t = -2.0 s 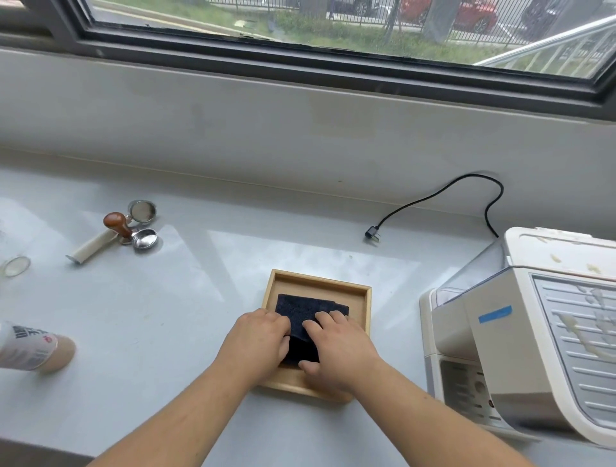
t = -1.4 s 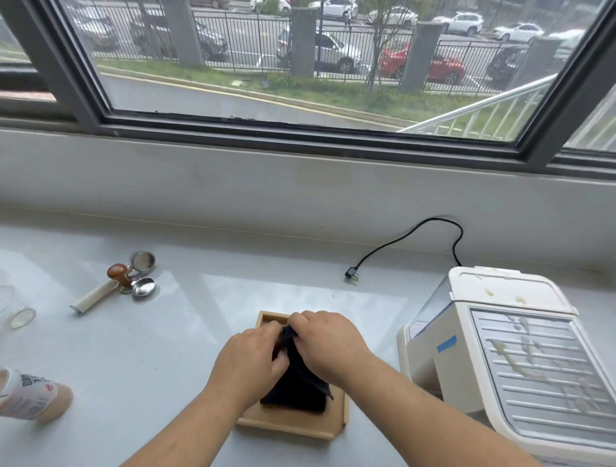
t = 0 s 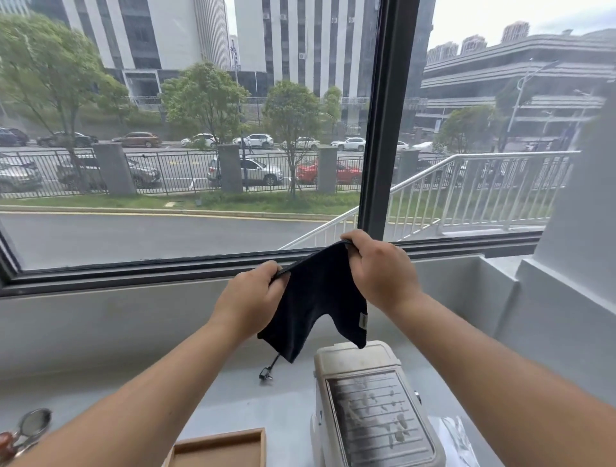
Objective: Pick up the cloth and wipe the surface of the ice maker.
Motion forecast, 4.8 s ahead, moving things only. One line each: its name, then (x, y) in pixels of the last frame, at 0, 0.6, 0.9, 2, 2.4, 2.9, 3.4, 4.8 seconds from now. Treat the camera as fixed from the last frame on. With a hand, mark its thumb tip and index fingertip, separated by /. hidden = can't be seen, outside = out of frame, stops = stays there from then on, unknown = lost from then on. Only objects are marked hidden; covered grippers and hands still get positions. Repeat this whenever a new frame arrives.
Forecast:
dark navy cloth: (316, 294) (349, 348) (329, 357) (349, 384) (367, 406) (379, 397) (366, 360) (355, 420)
left hand: (281, 272)/(276, 288) (336, 331)/(346, 332) (337, 393)/(321, 348) (344, 365)/(339, 347) (374, 381)/(354, 347) (372, 378)/(350, 347) (367, 372)/(350, 339) (363, 362)/(352, 342)
right hand: (354, 247)/(344, 238) (356, 314)/(351, 315) (336, 362)/(329, 335) (359, 426)/(339, 382) (379, 458)/(355, 404) (393, 440)/(370, 395) (373, 389)/(357, 356) outside

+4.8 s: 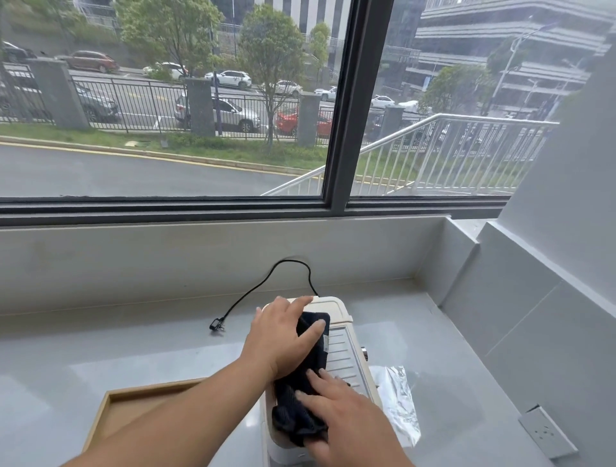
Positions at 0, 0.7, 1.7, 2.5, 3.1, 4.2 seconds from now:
dark navy cloth: (303, 377) (336, 328) (345, 300) (367, 360) (351, 383) (245, 321)
left hand: (319, 319)/(311, 298) (321, 338)/(320, 310) (337, 355)/(324, 316) (337, 354)/(324, 315) (328, 347)/(320, 317) (219, 321)/(237, 328)
right hand: outside/(285, 428) (335, 360)/(338, 348) (350, 298)/(352, 307) (380, 374)/(374, 376) (334, 426)/(340, 402) (246, 325)/(254, 324)

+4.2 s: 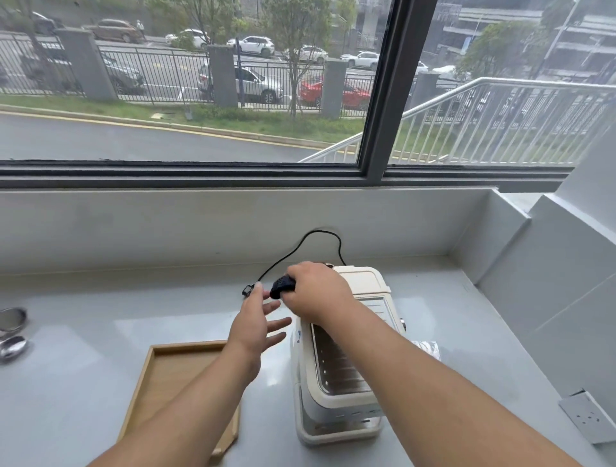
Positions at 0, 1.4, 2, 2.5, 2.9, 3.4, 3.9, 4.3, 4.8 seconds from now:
dark navy cloth: (283, 286) (386, 395) (405, 326) (400, 307) (376, 293) (300, 291) (282, 317) (287, 335) (288, 360)
left hand: (258, 285)/(274, 293) (388, 338)/(378, 326) (403, 336)/(389, 294) (400, 305)/(393, 254) (356, 285)/(349, 275) (284, 305)/(296, 289) (281, 309)/(291, 326) (293, 348)/(290, 337) (299, 374)/(297, 368)
right hand: (284, 290)/(291, 290) (443, 391)/(433, 357) (419, 289)/(424, 288) (411, 291)/(391, 273) (405, 283)/(389, 270) (328, 295)/(329, 284) (326, 297)/(329, 286) (329, 298)/(330, 286) (332, 300)/(330, 285)

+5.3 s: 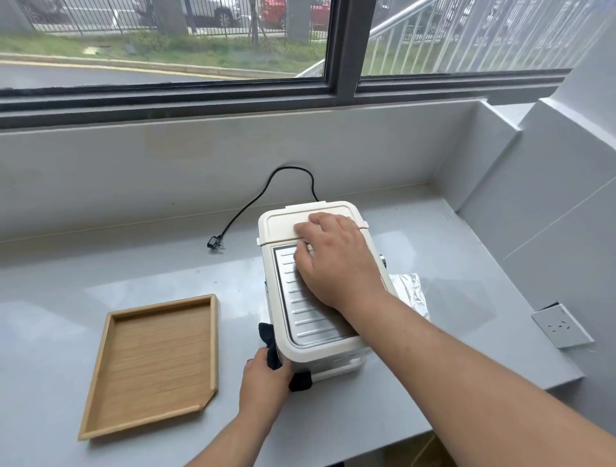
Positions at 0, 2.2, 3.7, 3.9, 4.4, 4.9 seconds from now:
dark navy cloth: (275, 354) (393, 370) (372, 290) (372, 272) (393, 248) (392, 215)
left hand: (291, 355)/(286, 362) (437, 294)/(434, 284) (374, 258)/(358, 230) stops
right hand: (308, 244)/(304, 236) (380, 328)/(377, 315) (364, 284)/(349, 277) (359, 262)/(347, 255) (372, 243)/(362, 228) (384, 228)/(371, 213)

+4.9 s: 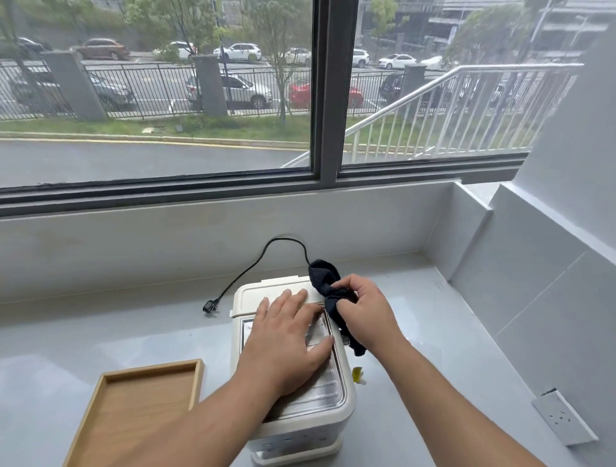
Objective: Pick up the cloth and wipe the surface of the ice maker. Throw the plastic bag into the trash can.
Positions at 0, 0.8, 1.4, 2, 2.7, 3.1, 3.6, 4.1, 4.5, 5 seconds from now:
dark navy cloth: (334, 299) (266, 317) (277, 343) (293, 325) stops
clear plastic bag: (409, 349) (409, 349) (409, 349) (409, 349) (409, 349) (409, 349) (409, 349) (352, 353) (361, 353) (385, 361)
left hand: (330, 336)/(319, 301) (267, 346)/(264, 302) (268, 349)/(282, 304) (302, 338)/(304, 291) (356, 338)/(355, 286) (371, 340)/(370, 289) (372, 347)/(375, 305) (350, 328)/(353, 325) (377, 326)/(378, 333) (395, 334)/(396, 338)
right hand: (342, 305)/(329, 291) (271, 336)/(262, 307) (305, 325)/(300, 308) (340, 328)/(350, 306) (385, 343)/(397, 313) (388, 350)/(400, 316) (386, 360)/(396, 324) (377, 372)/(382, 334) (382, 372)/(387, 344) (437, 366)/(422, 366)

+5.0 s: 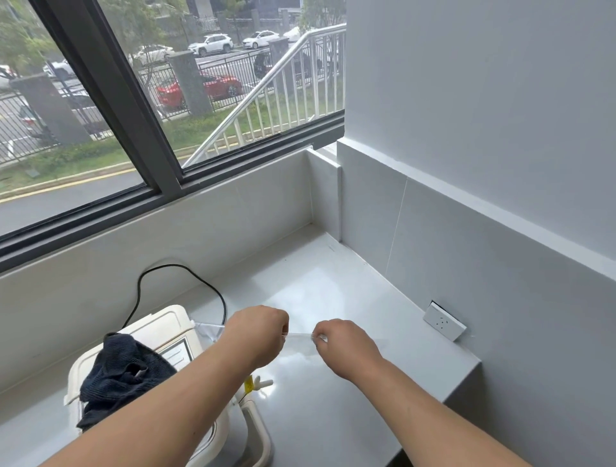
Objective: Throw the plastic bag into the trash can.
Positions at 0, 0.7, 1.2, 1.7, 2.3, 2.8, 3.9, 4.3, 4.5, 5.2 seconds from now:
clear plastic bag: (299, 345) (343, 321) (377, 327) (422, 399) outside outside outside outside outside outside
left hand: (276, 326)/(281, 328) (334, 314)/(329, 306) (358, 302)/(359, 307) (404, 367)/(410, 348) (449, 464)/(457, 426) outside/(521, 455) outside/(466, 425) (432, 457)/(434, 416) (429, 452)/(430, 417) (429, 453)/(428, 419)
right hand: (325, 336)/(314, 341) (374, 311)/(364, 315) (417, 326)/(424, 334) (459, 379)/(476, 408) outside outside outside outside outside outside

